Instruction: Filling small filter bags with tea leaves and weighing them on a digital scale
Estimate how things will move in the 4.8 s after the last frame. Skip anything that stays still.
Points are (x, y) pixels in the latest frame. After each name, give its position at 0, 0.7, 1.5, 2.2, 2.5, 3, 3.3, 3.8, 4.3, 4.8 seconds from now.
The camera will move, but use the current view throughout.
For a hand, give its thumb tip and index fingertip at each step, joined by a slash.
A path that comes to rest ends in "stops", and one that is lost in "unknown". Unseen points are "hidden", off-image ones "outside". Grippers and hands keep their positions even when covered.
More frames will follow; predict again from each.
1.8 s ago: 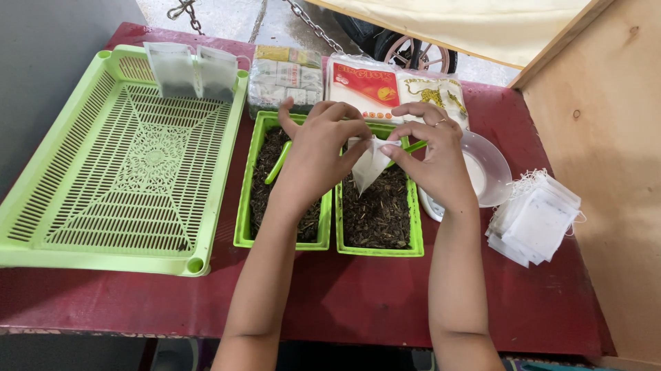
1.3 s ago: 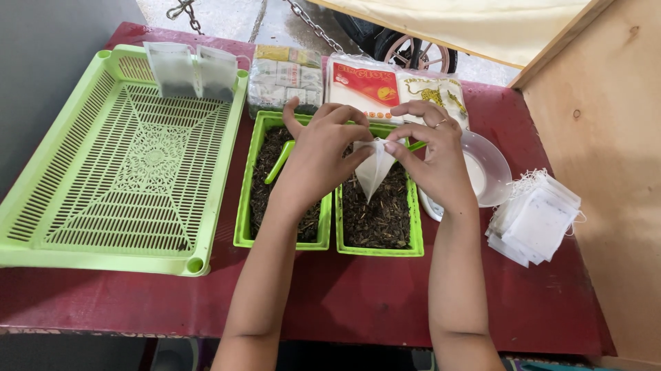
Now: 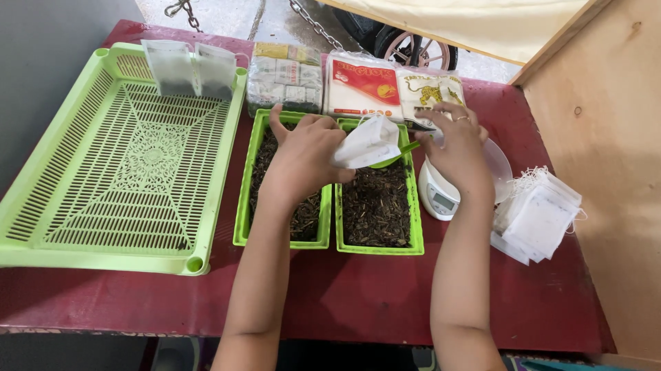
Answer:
white filter bag: (369, 144) (369, 145) (368, 145) (369, 146) (369, 146) (367, 146) (365, 147) (355, 151) (363, 150) (356, 142)
green plastic spoon: (399, 154) (404, 135) (404, 141) (405, 147) (408, 133) (408, 142) (414, 139) (427, 131) (414, 126) (413, 110)
left hand: (352, 176)/(340, 149) (353, 178)/(340, 150) (350, 178)/(338, 150) (350, 181)/(340, 150) (350, 179)/(338, 151) (349, 180)/(337, 151) (345, 180)/(335, 152) (339, 180)/(320, 164) (353, 178)/(334, 159) (354, 175)/(330, 168)
right hand: (417, 134)/(415, 118) (400, 132)/(406, 131) (398, 134)/(392, 132) (415, 143)/(417, 140) (409, 132)/(408, 131) (423, 132)/(424, 133) (440, 124)/(439, 126) (473, 112)/(470, 121) (449, 120)/(445, 119) (460, 127)/(454, 111)

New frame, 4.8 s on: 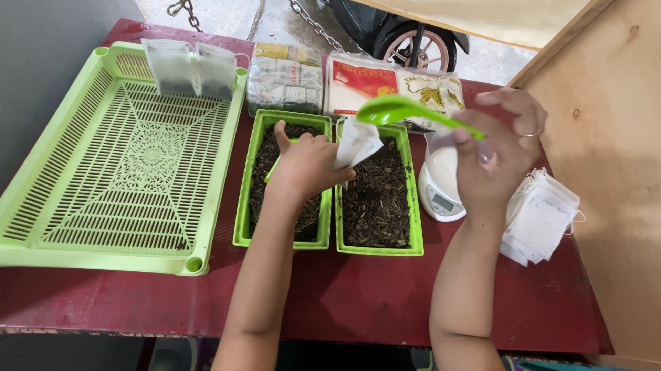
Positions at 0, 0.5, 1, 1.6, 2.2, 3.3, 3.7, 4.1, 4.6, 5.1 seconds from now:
white filter bag: (356, 142) (348, 138) (359, 131) (376, 129) (379, 116) (388, 103) (390, 112) (381, 112) (392, 125) (391, 139)
green plastic spoon: (415, 110) (398, 147) (394, 154) stops
left hand: (355, 175)/(330, 168) (343, 167)/(323, 157) (351, 163)/(333, 147) (375, 172)/(353, 142) (373, 154)/(365, 140) (366, 146)/(371, 141) (382, 156)/(370, 147) (378, 155)/(367, 140) (381, 158)/(367, 152) (384, 164)/(380, 145)
right hand: (462, 127)/(456, 112) (418, 131)/(419, 133) (410, 140)/(422, 128) (393, 131)/(399, 139) (378, 154)/(379, 137) (381, 147)/(380, 135) (381, 149)/(379, 139) (376, 155)/(375, 140) (389, 152)/(386, 137) (392, 148)/(392, 129)

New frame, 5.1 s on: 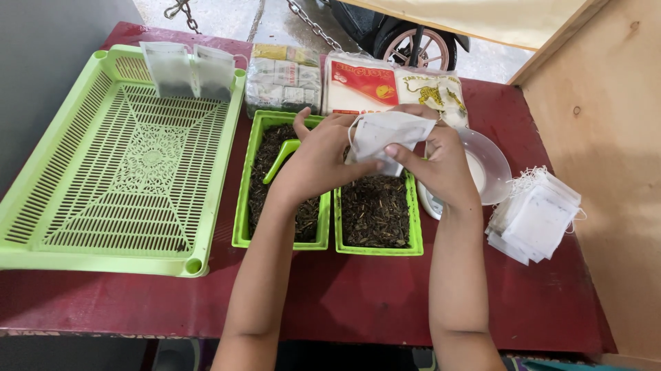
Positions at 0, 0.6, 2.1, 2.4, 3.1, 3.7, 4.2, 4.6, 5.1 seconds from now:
white filter bag: (388, 139) (397, 139) (380, 149) (375, 160) (371, 158) (365, 166) (373, 160) (370, 148) (365, 145)
left hand: (381, 165)/(377, 146) (378, 169)/(373, 140) (378, 153)/(379, 130) (374, 146)/(376, 141) (374, 151)/(370, 136) (372, 152)/(372, 148) (384, 205)/(379, 150) (357, 182)/(353, 155) (351, 175)/(343, 148)
right hand: (389, 148)/(389, 130) (396, 139)/(398, 124) (387, 144)/(389, 137) (387, 141)/(389, 134) (387, 143)/(389, 137) (378, 150)/(380, 145) (394, 146)/(395, 143) (404, 135)/(396, 120) (420, 167)/(424, 163)

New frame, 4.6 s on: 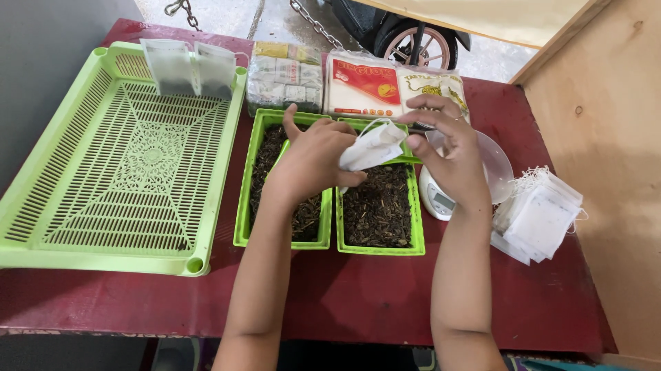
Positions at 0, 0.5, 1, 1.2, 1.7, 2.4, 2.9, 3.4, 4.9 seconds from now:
white filter bag: (372, 147) (368, 144) (370, 144) (371, 144) (368, 144) (366, 144) (361, 144) (352, 154) (358, 138)
green plastic spoon: (400, 160) (399, 159) hidden hidden hidden (403, 141) (413, 138) (416, 128) (395, 152)
left hand: (359, 181)/(356, 154) (353, 174)/(345, 147) (356, 172)/(346, 146) (355, 171)/(346, 148) (352, 168)/(344, 148) (352, 170)/(343, 149) (349, 172)/(333, 152) (340, 180)/(321, 169) (355, 163)/(336, 152)
right hand: (408, 134)/(399, 119) (421, 166)/(426, 163) (401, 133)/(404, 129) (400, 137)/(395, 130) (396, 139)/(392, 141) (415, 134)/(416, 134) (444, 124)/(445, 124) (457, 114)/(457, 117) (422, 142)/(431, 144)

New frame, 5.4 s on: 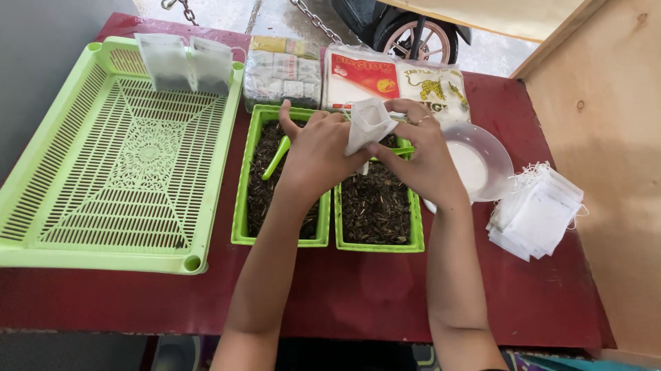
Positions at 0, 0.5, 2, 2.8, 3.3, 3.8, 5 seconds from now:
white filter bag: (369, 126) (375, 131) (380, 123) (395, 134) (386, 125) (378, 127) (371, 116)
left hand: (370, 154)/(351, 144) (372, 171)/(357, 128) (373, 143)/(363, 138) (374, 163)/(373, 147) (366, 141)/(367, 134) (360, 141)/(359, 128) (345, 113)/(344, 114)
right hand: (368, 148)/(380, 140) (395, 129)/(400, 130) (393, 130)/(389, 132) (383, 150)/(380, 131) (380, 138)/(382, 126) (377, 146)/(385, 122) (394, 123)/(398, 123)

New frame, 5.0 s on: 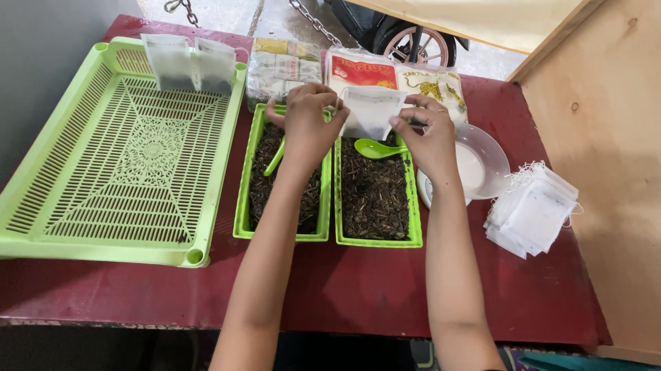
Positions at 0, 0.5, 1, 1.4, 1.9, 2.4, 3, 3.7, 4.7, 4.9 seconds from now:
white filter bag: (370, 112) (424, 109) (481, 123) (478, 130) (471, 126) (471, 127) (470, 127) (470, 130) (348, 79) (286, 72)
left hand: (345, 109)/(344, 110) (397, 105)/(394, 105) (465, 119)/(458, 118) (455, 121)/(456, 123) (450, 115)/(448, 107) (447, 111)/(445, 105) (461, 121)/(447, 108) (455, 119)/(455, 115) (322, 70)/(326, 70) (260, 63)/(261, 62)
right hand: (392, 120)/(397, 120) (444, 116)/(447, 116) (498, 136)/(501, 133) (492, 145)/(494, 142) (502, 143)/(502, 138) (523, 141)/(519, 135) (493, 133)/(500, 125) (492, 133)/(495, 129) (369, 77)/(371, 77) (306, 65)/(306, 65)

